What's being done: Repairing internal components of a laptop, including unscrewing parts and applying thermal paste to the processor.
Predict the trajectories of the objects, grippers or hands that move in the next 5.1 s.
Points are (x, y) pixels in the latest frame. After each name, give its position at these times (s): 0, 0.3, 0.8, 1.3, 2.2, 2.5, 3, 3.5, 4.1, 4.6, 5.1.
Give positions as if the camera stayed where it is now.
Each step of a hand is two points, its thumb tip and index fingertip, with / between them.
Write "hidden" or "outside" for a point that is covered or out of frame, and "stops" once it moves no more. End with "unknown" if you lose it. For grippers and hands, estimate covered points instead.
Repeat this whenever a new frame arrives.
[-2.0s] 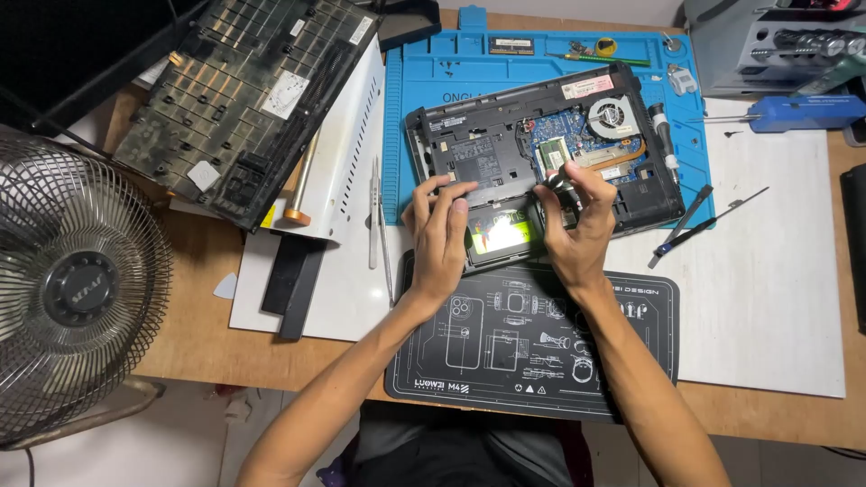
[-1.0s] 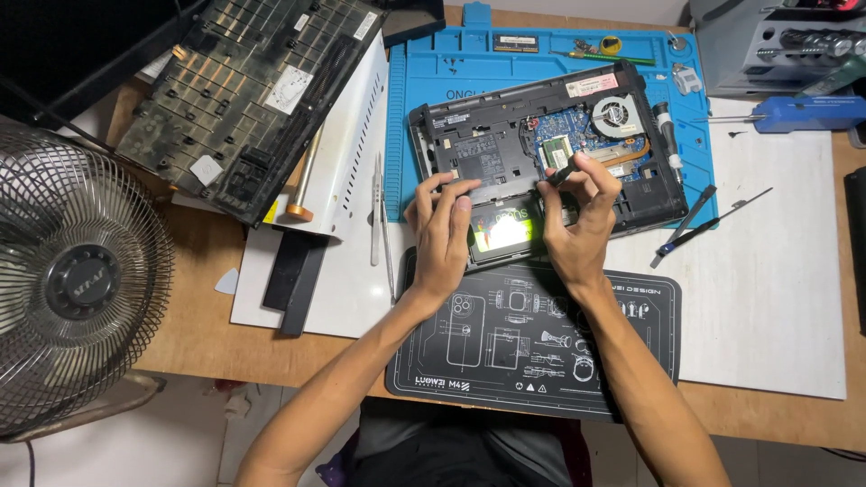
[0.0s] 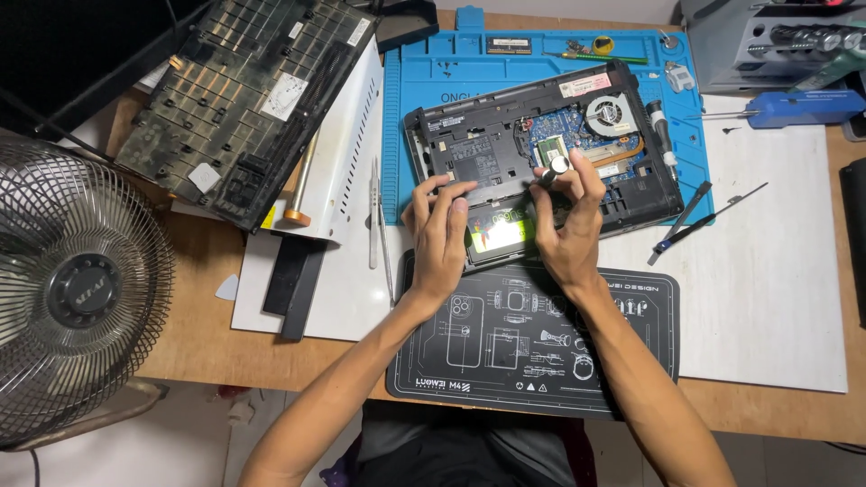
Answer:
short black precision screwdriver: (552, 173) (551, 174) (553, 178) (545, 190) (536, 188) (537, 189) (538, 189) (526, 192) (492, 239) (522, 286) (521, 276)
right hand: (538, 190)/(571, 154) (542, 190)/(548, 163) (538, 192)/(546, 169) (536, 196)/(540, 177) (534, 199)/(533, 184) (536, 198)/(535, 183) (539, 198)/(534, 182) (529, 204)/(524, 190) (503, 239)/(496, 230) (543, 282)/(529, 280) (546, 278)/(533, 274)

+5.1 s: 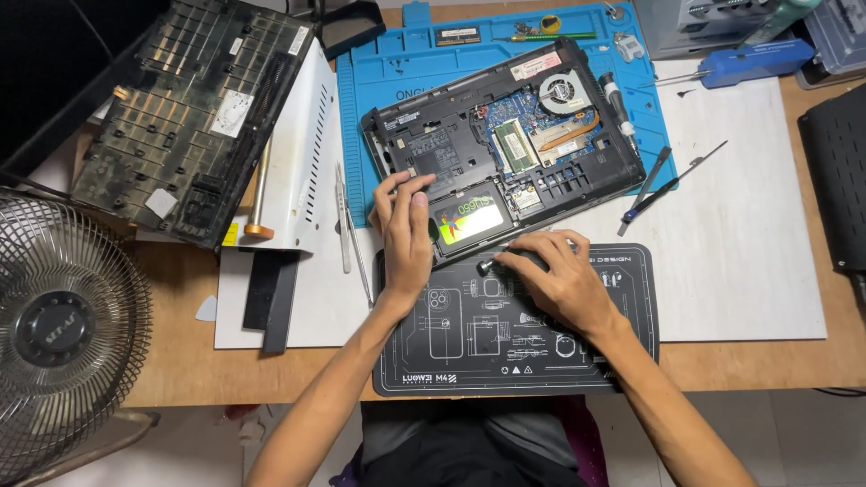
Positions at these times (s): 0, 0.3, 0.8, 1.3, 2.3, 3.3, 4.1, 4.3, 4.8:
short black precision screwdriver: (492, 262) (499, 252) stops
silver and black screwdriver: (618, 108) (618, 108) (618, 108) (617, 102) (628, 36) (580, 36) stops
left hand: (416, 197)/(432, 180) (415, 198)/(431, 181) (415, 196)/(431, 182) (415, 195)/(431, 179) (418, 193)/(430, 177) (433, 137)/(425, 119) (390, 70)/(397, 78) (395, 69)/(395, 77) (387, 69)/(394, 74)
right hand: (517, 261)/(503, 259) (516, 258)/(509, 255) (624, 123)/(621, 111) (625, 103)/(626, 88) (614, 40)/(641, 16) (561, 48)/(581, 24) (564, 47)/(579, 20) (558, 50)/(576, 23) (556, 48)/(570, 23)

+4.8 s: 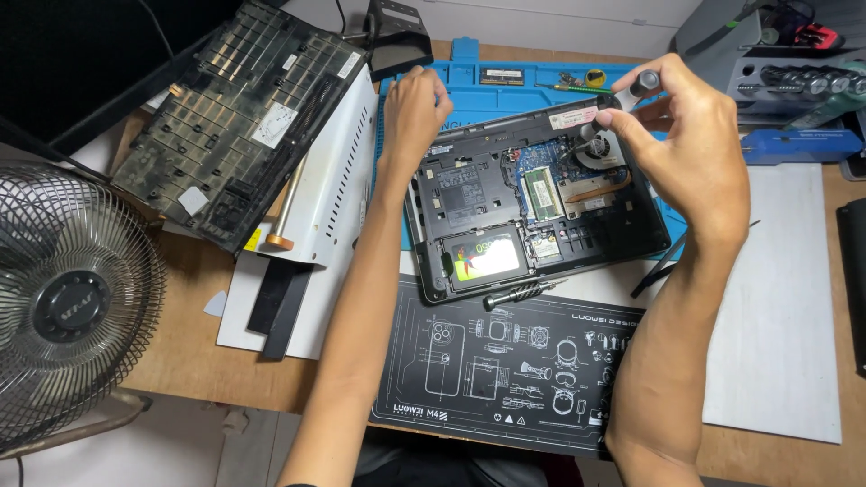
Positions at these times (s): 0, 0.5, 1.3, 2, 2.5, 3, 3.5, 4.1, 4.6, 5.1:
silver and black screwdriver: (620, 106) (608, 103) (587, 89) (582, 88) (579, 88) (579, 87) (591, 85) (634, 77) stops
left hand: (430, 99)/(435, 104) (468, 120)/(468, 119) (528, 141)/(537, 107) (520, 138)/(537, 110) (525, 139)/(538, 112) (531, 141)/(541, 113) (532, 145)/(536, 109) (521, 136)/(526, 123) stops
right hand: (600, 114)/(618, 93) (589, 110)/(608, 93) (579, 87)/(600, 67) (578, 89)/(593, 70) (577, 91)/(595, 64) (575, 89)/(601, 71) (581, 88)/(604, 69) (624, 80)/(657, 65) (618, 80)/(654, 67) (626, 80)/(660, 66)

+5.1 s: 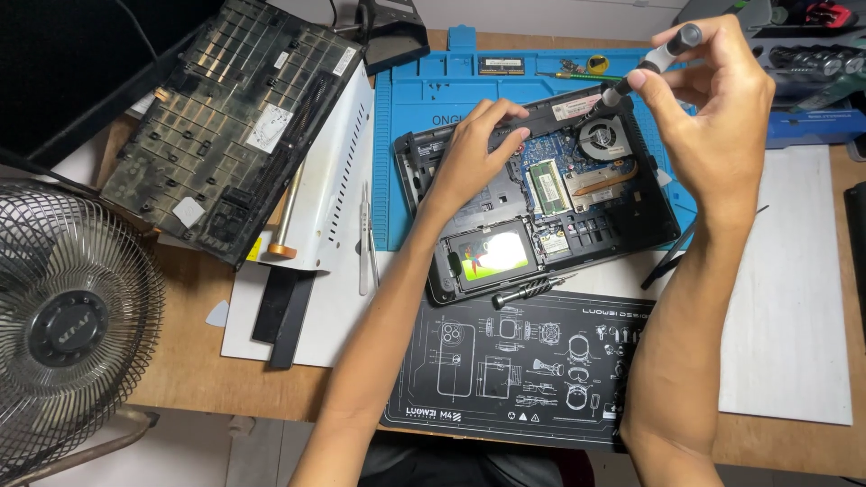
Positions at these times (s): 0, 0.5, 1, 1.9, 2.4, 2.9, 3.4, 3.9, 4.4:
silver and black screwdriver: (648, 69) (651, 72) (638, 75) (633, 79) (618, 77) (622, 76) stops
right hand: (637, 70)/(675, 56) (641, 76)/(668, 58) (627, 79)/(654, 63) (633, 87)/(637, 41) (633, 58)/(658, 42) (631, 56)/(659, 50) (646, 59)/(662, 50) (642, 58)/(664, 50) (633, 55)/(669, 55)

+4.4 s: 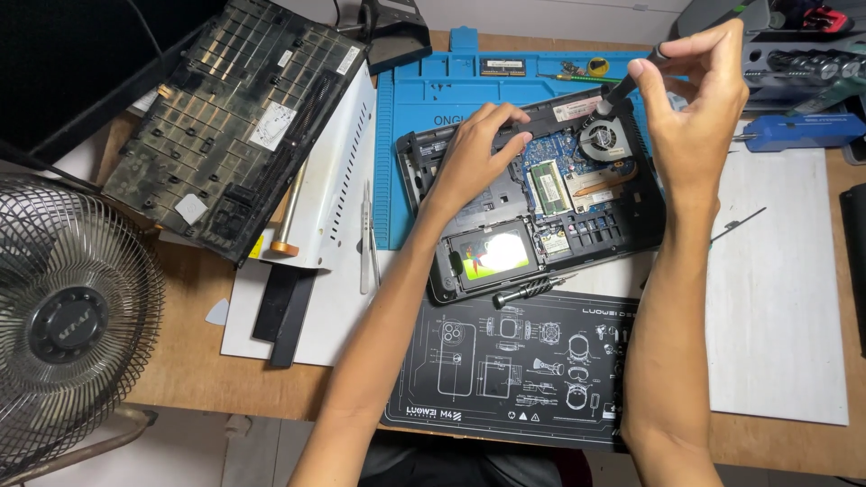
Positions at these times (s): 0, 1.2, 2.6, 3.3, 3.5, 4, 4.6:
right hand: (636, 56)/(671, 56) (643, 54)/(679, 56) (645, 51)/(683, 58) (655, 58)/(677, 54) (643, 53)/(683, 57) (642, 52)/(682, 56) (624, 74)/(681, 47)

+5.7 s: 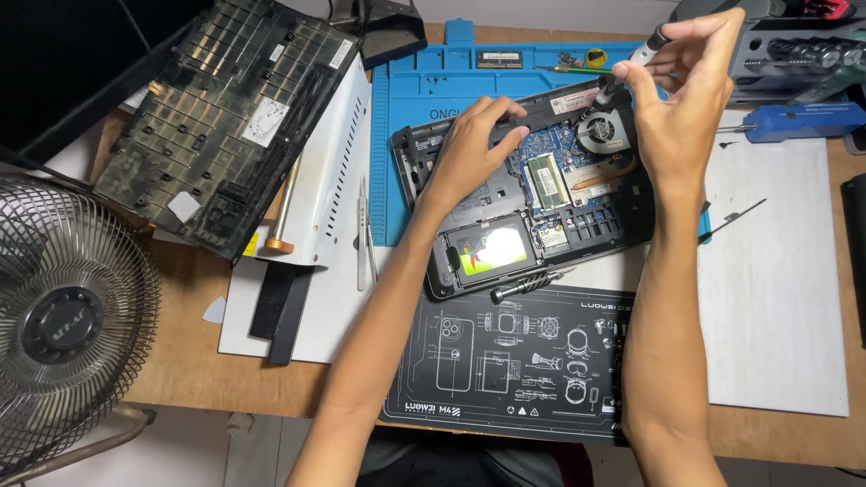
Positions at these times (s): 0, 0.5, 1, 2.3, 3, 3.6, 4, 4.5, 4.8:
left hand: (523, 129)/(525, 119) (523, 129)/(525, 119) (523, 129)/(525, 119) (477, 107)/(464, 91) (465, 105)/(444, 87) (461, 107)/(450, 93) (460, 108)/(450, 93) (431, 107)/(437, 87) (435, 104)/(430, 83)

